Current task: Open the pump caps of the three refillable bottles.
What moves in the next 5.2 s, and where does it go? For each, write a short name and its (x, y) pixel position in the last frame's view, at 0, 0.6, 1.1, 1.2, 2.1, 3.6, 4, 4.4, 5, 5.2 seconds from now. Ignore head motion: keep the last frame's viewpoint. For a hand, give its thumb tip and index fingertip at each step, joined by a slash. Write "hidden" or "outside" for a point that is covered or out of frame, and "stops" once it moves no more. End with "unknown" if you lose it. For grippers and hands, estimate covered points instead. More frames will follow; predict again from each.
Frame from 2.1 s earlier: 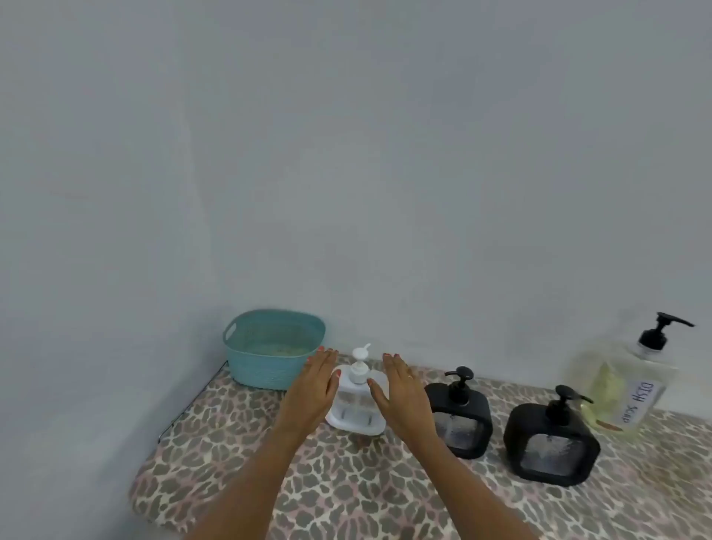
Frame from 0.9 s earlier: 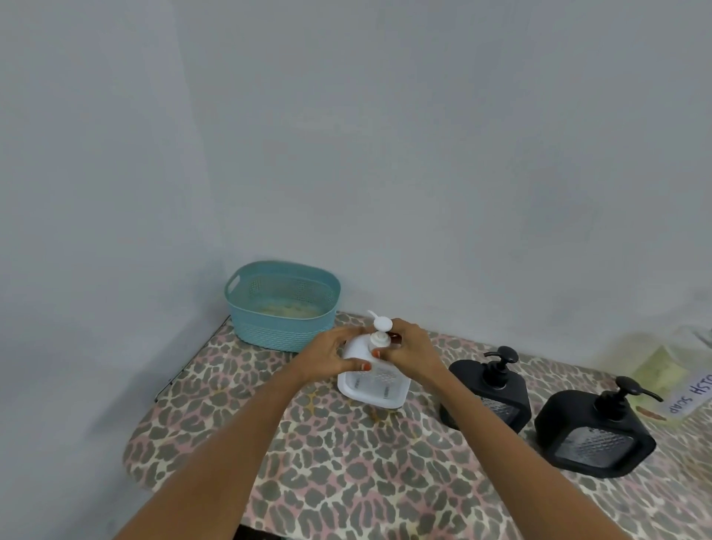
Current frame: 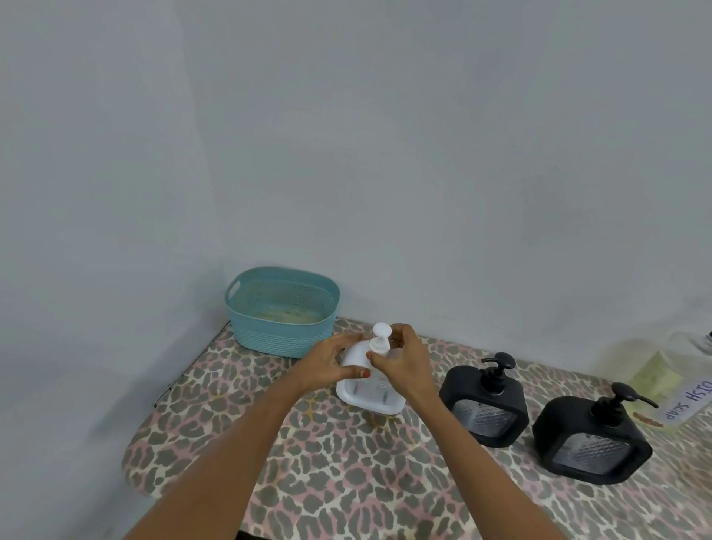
white pump cap: (379, 341) (380, 341) (377, 337) (380, 328) (386, 427) (394, 539) stops
left hand: (370, 370)/(366, 332) (370, 369)/(366, 332) (371, 369)/(368, 332) (370, 369)/(367, 334) (368, 368)/(361, 332) (415, 364)/(412, 325) (473, 403)/(464, 354) (476, 402)/(470, 364) stops
right hand: (369, 351)/(383, 328) (371, 353)/(387, 329) (373, 342)/(381, 327) (375, 335)/(383, 318) (384, 391)/(390, 384) (450, 404)/(451, 407) (487, 380)/(510, 368) (476, 377)/(487, 373) (467, 377)/(490, 360) (475, 376)/(492, 367)

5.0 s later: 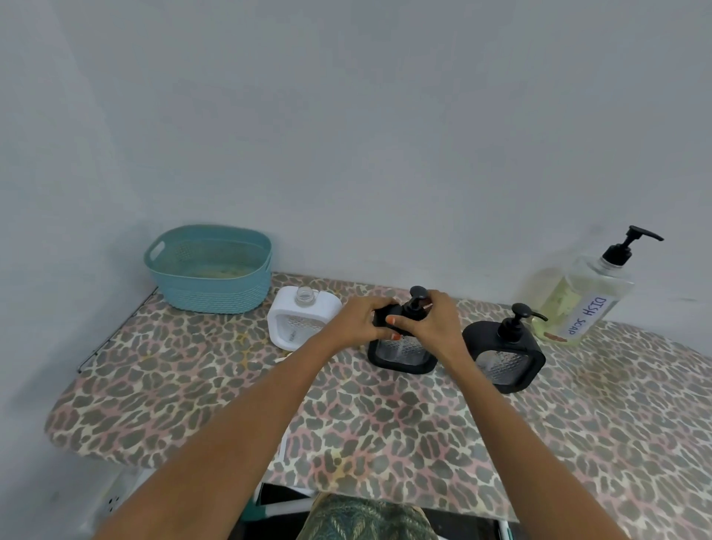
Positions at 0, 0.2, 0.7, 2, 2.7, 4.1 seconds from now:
short black pump cap: (416, 302) (416, 301) (417, 301) (415, 303) (419, 299) (401, 406)
right hand: (389, 313)/(413, 296) (397, 312)/(415, 302) (396, 311)/(420, 300) (394, 316)/(418, 294) (401, 308)/(417, 294) (390, 387)/(402, 395)

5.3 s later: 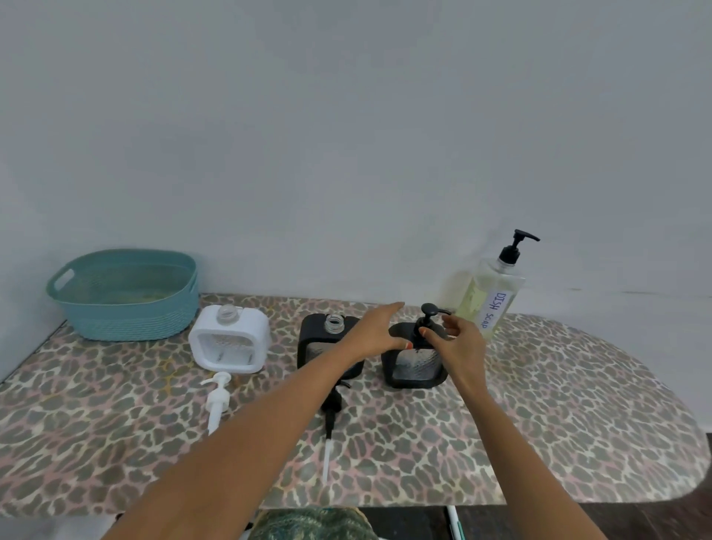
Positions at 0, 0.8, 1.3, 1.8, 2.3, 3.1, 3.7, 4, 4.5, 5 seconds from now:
short black pump cap: (426, 321) (424, 318) (425, 319) (426, 318) (426, 319) (427, 318) (428, 319) (428, 319) (450, 291) (464, 305)
left hand: (412, 343)/(402, 300) (412, 352)/(409, 323) stops
right hand: (422, 325)/(443, 315) (416, 328)/(422, 315) (409, 326)/(426, 321) (414, 332)/(420, 315) (420, 334)/(426, 309) (411, 327)/(433, 312) (418, 330)/(434, 313) (407, 326)/(431, 314) (440, 291)/(452, 279) (455, 306)/(463, 293)

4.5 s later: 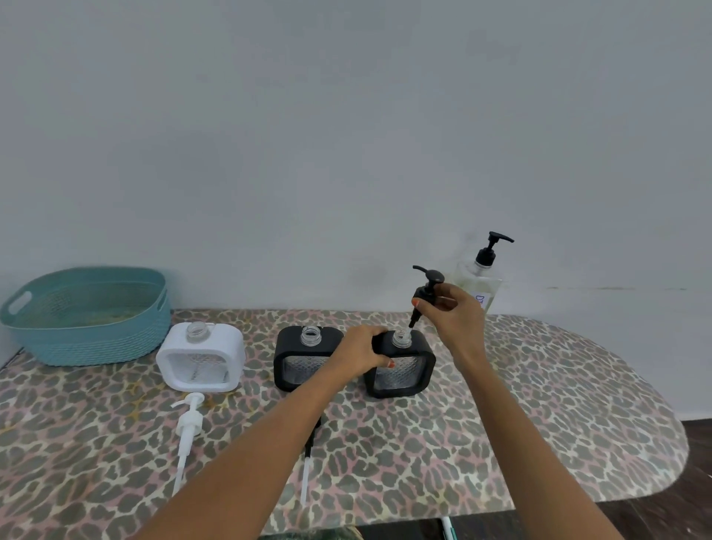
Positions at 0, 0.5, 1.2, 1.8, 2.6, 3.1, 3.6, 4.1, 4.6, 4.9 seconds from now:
short black pump cap: (425, 296) (439, 315) (408, 428) (403, 438) stops
clear bottle labelled dish soap: (478, 289) (478, 289) (478, 289) (478, 289) (476, 287) (478, 288) (504, 269) (398, 428) (333, 481) (331, 475)
black pump with long tube: (486, 255) (486, 255) (486, 255) (486, 255) (486, 255) (490, 259) (513, 198) (429, 288) (371, 363) (371, 363)
left hand: (393, 364)/(391, 330) (394, 365)/(388, 332) (392, 362)/(386, 328) (398, 361)/(386, 324) (467, 286)/(447, 260) (481, 290)/(465, 261) (499, 244)/(474, 207) (423, 344)/(397, 280) (369, 413)/(357, 350) (371, 412)/(356, 348)
right hand: (415, 297)/(427, 284) (429, 312)/(438, 298) (400, 423)/(406, 426) (418, 405)/(425, 412) (461, 321)/(481, 299) (459, 318)/(468, 301) (471, 289)/(489, 263) (392, 388)/(410, 345) (353, 452)/(370, 399) (351, 455)/(362, 394)

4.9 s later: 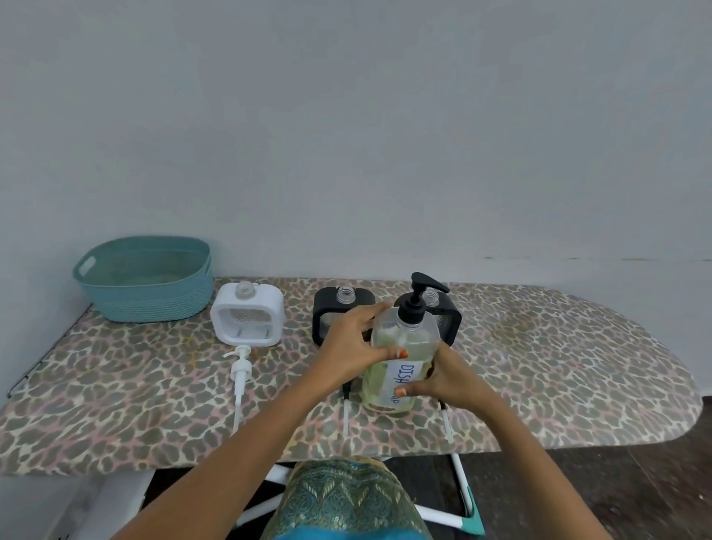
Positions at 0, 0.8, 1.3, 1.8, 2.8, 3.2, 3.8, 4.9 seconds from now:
black pump with long tube: (412, 306) (415, 297) (415, 296) (414, 298) (414, 299) (413, 300) (413, 298) (557, 255)
right hand: (390, 391)/(397, 343) (397, 312)/(398, 299) (392, 307)/(408, 288) (386, 307)/(410, 291) (389, 310)/(405, 291) (403, 313)/(405, 284) (395, 303)/(405, 282) (584, 242)/(552, 240)

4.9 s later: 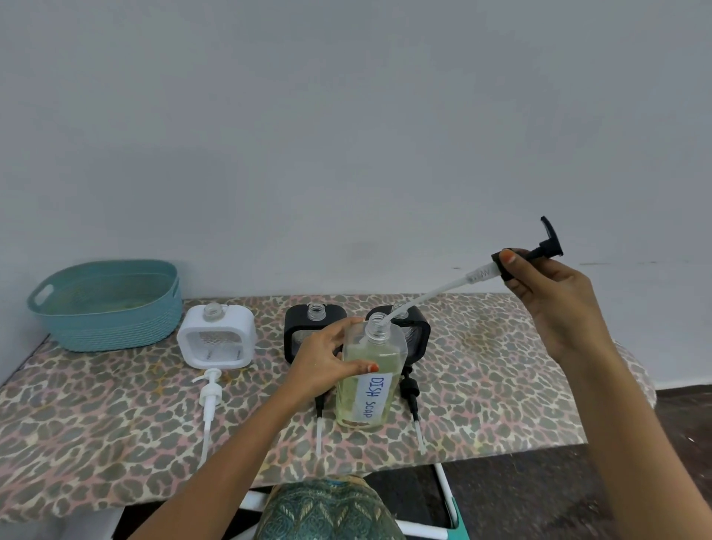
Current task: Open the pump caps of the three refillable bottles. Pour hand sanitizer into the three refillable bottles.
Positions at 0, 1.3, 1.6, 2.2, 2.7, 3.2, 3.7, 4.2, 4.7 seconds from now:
white square dispenser bottle: (217, 336) (217, 336) (217, 336) (217, 336) (217, 336) (217, 336) (217, 336) (219, 336) (200, 308)
black pump with long tube: (506, 265) (588, 322) (562, 388) (550, 408) (557, 406) stops
left hand: (377, 368)/(368, 321) (373, 370)/(366, 320) (370, 370)/(364, 320) (370, 372)/(364, 321) (372, 371)/(360, 320) (376, 370)/(363, 322) (233, 310)/(226, 287) (218, 345)/(205, 310) (201, 313)/(180, 291)
right hand: (517, 255)/(497, 252) (592, 302)/(587, 309) (561, 365)/(566, 388) (547, 382)/(565, 410) (479, 337)/(482, 332) (359, 401)/(370, 354) (353, 396)/(367, 367) (359, 402)/(368, 349) (353, 401)/(376, 356)

